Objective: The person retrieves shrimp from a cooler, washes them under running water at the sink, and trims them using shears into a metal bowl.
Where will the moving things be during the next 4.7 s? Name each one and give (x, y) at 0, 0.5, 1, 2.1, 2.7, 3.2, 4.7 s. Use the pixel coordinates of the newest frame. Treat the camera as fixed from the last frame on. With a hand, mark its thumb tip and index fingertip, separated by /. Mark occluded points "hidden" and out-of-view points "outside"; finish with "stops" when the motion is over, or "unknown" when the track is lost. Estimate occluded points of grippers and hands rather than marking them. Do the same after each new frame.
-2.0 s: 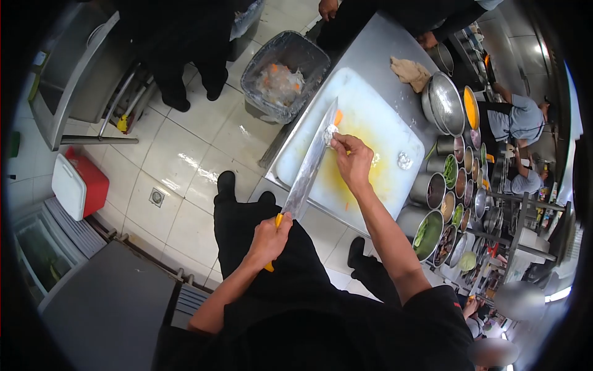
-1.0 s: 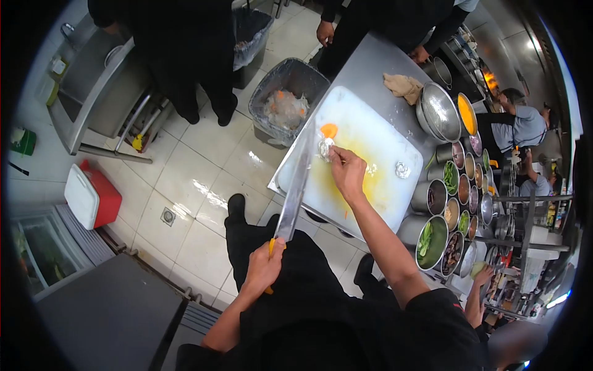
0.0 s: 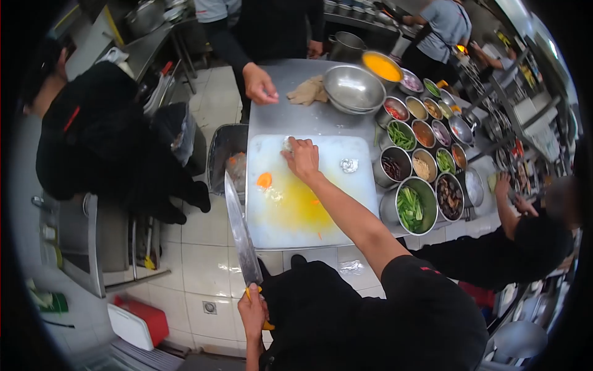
large knife with yellow handle: (245, 249) (256, 245) (251, 253) (267, 255) (272, 252) (276, 249) (288, 241)
small crumpled foil piece: (287, 146) (286, 112) stops
small crumpled foil piece: (348, 165) (349, 166) (291, 216) (280, 208) (281, 211) (283, 212) (289, 209)
left hand: (252, 283)/(261, 297) (258, 279)/(266, 293) (251, 285)/(259, 301) (262, 283)/(268, 300) (268, 278)/(275, 295) (274, 276)/(280, 294) (288, 268)/(297, 281)
right hand: (292, 148)/(294, 137) (355, 171)/(349, 162) (291, 212)/(286, 207) (285, 214)/(283, 205) (285, 215)/(283, 207) (285, 213)/(284, 207) (292, 214)/(293, 212)

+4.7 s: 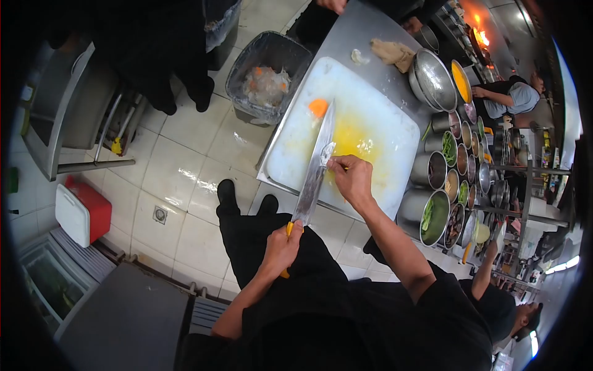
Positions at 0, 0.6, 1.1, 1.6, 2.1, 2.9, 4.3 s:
large knife with yellow handle: (310, 188) (271, 182) (259, 186) (261, 188) (283, 191) (257, 88) (186, 141)
small crumpled foil piece: (327, 153) (345, 133) (381, 67) (371, 75) hidden hidden hidden
tan wiping cloth: (393, 54) (393, 54) (393, 54) (397, 54) (418, 66) (333, 126) (375, 79)
left hand: (299, 220)/(298, 237) (258, 230)/(259, 252) (243, 238)/(243, 259) (236, 229)/(226, 247) (251, 204)/(227, 208) (231, 104)/(207, 126) (161, 187)/(160, 193)
right hand: (333, 161)/(334, 159) (348, 139)/(355, 138) (383, 74)/(387, 77) (383, 62)/(395, 55) (434, 75)/(433, 79) (324, 135)/(336, 121) (378, 72)/(385, 77)

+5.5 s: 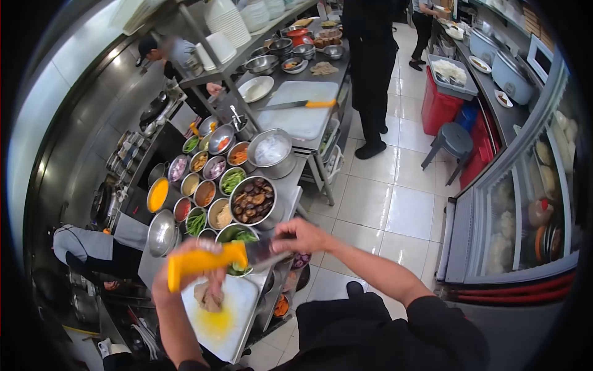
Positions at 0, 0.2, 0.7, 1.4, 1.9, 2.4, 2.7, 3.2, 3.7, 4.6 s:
large knife with yellow handle: (250, 253) (249, 169) (274, 132) (283, 155) hidden hidden hidden hidden hidden (289, 141)
left hand: (177, 281)/(216, 246) (263, 138)/(253, 142) (283, 94)/(279, 105) (315, 109)/(303, 108) (432, 98)/(425, 99) (437, 101)/(432, 106) (435, 127)/(430, 135) unknown
right hand: (274, 247)/(277, 244) (281, 170)/(280, 176) (381, 134)/(381, 138) (442, 129)/(440, 130) (432, 91)/(432, 93) (439, 129)/(440, 132) (437, 131)/(438, 136) unknown

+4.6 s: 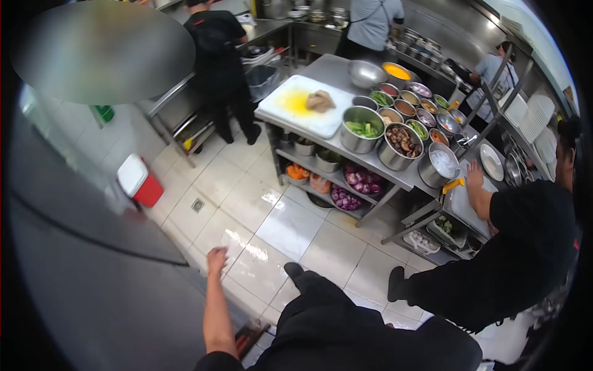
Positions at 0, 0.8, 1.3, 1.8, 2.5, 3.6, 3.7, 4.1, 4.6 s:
white cooler lid: (132, 174) (132, 174) (132, 174) (130, 176) (110, 183) stops
handful of raw shrimp: hidden hidden hidden hidden hidden (139, 195) (135, 187) (137, 178) hidden
left hand: (225, 246)/(225, 248) (173, 243)/(174, 251) (140, 185)/(137, 191) (130, 176)/(127, 180) (107, 182)/(103, 182) stops
right hand: (377, 329)/(381, 329) (200, 172)/(204, 171) (148, 169)/(151, 170) (136, 172)/(140, 171) (141, 183)/(141, 181) (140, 195)/(140, 195) (134, 189)/(134, 189) (135, 179)/(137, 179) (131, 185)/(135, 186)

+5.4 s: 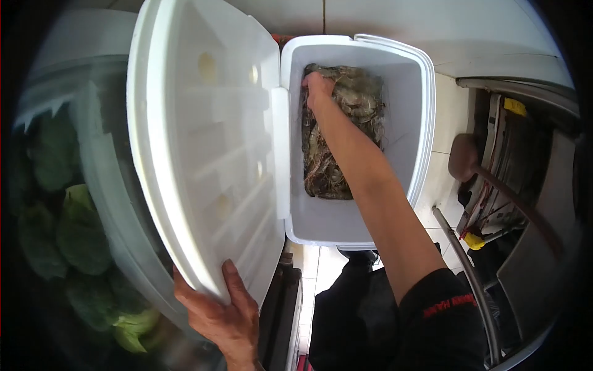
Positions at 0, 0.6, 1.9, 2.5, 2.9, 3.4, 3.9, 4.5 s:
white cooler lid: (208, 144) (213, 146) (359, 225) (437, 229) stops
left hand: (225, 266)/(177, 258) (222, 266)/(183, 261) (375, 361)/(351, 329) unknown
right hand: (308, 75)/(317, 74) (359, 97)/(370, 85) unknown

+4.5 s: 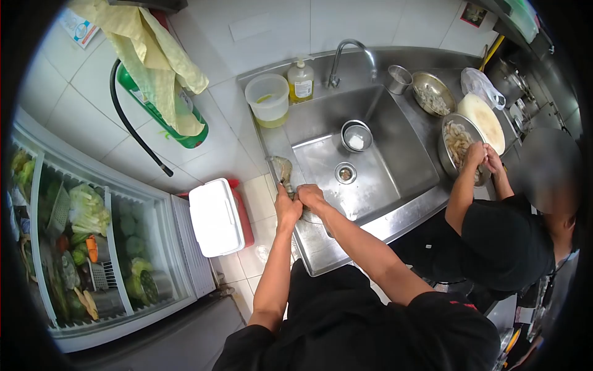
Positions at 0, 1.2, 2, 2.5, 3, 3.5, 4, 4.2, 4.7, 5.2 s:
handful of raw shrimp: (286, 181) (301, 164) stops
small metal bowl with white contents: (357, 139) (357, 140) (349, 209) stops
steel bowl: (355, 134) (355, 134) (357, 138) (365, 144) (370, 136) (372, 131) (375, 132) (371, 134) (373, 130) (368, 129)
left hand: (298, 190)/(284, 184) (343, 127)/(329, 117) (350, 99)/(357, 106) (346, 151)/(343, 152) (356, 131)/(351, 132) (360, 116)/(360, 125) (362, 129)/(360, 131) (357, 124)/(352, 127) (378, 112)/(368, 117) (353, 132)/(351, 132)
right hand: (298, 187)/(296, 190) (353, 156)/(355, 147) (349, 153)/(349, 153) (356, 153)/(353, 152) (352, 146)/(354, 143) (373, 120)/(373, 126) (361, 131)/(360, 128) (358, 139)/(356, 139) (367, 127)/(368, 130) (359, 142)/(358, 141)

